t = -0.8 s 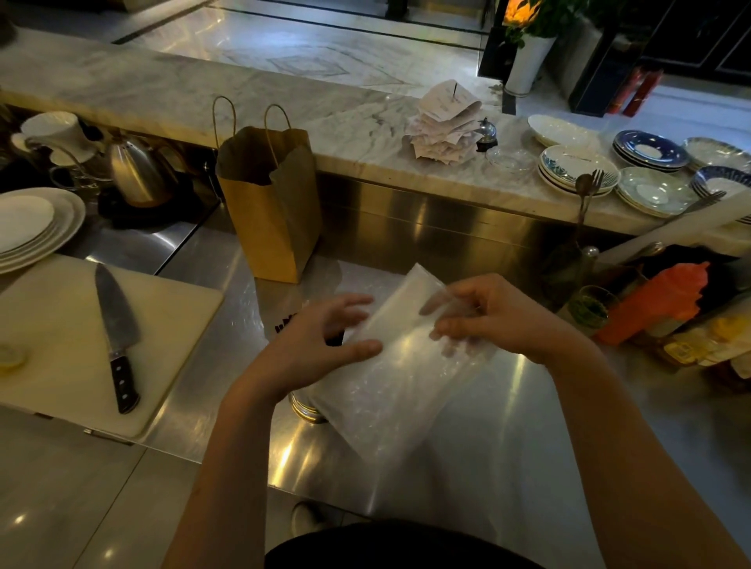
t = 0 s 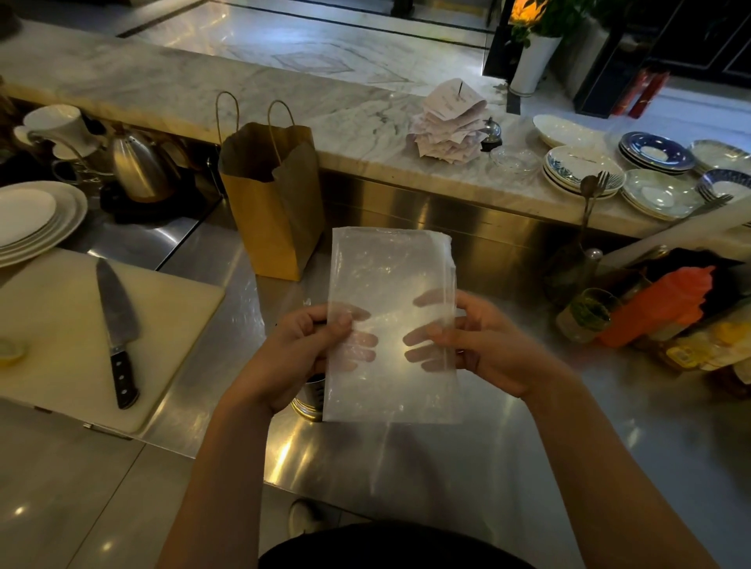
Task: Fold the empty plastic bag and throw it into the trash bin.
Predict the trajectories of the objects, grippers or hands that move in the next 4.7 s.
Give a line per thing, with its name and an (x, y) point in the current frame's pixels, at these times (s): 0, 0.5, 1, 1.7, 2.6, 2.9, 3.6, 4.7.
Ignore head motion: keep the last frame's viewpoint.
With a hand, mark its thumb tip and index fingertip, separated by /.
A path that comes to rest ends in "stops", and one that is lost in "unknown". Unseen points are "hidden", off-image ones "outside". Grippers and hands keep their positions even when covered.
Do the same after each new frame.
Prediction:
clear plastic bag: (392, 325) (399, 354) (394, 331) (391, 384) outside hidden outside outside
left hand: (347, 321)/(367, 312) (328, 315)/(356, 324) (382, 342)/(355, 285) (377, 400)/(363, 381) unknown
right hand: (433, 331)/(418, 305) (451, 343)/(443, 346) (434, 310)/(423, 294) (422, 371)/(411, 342) outside unknown

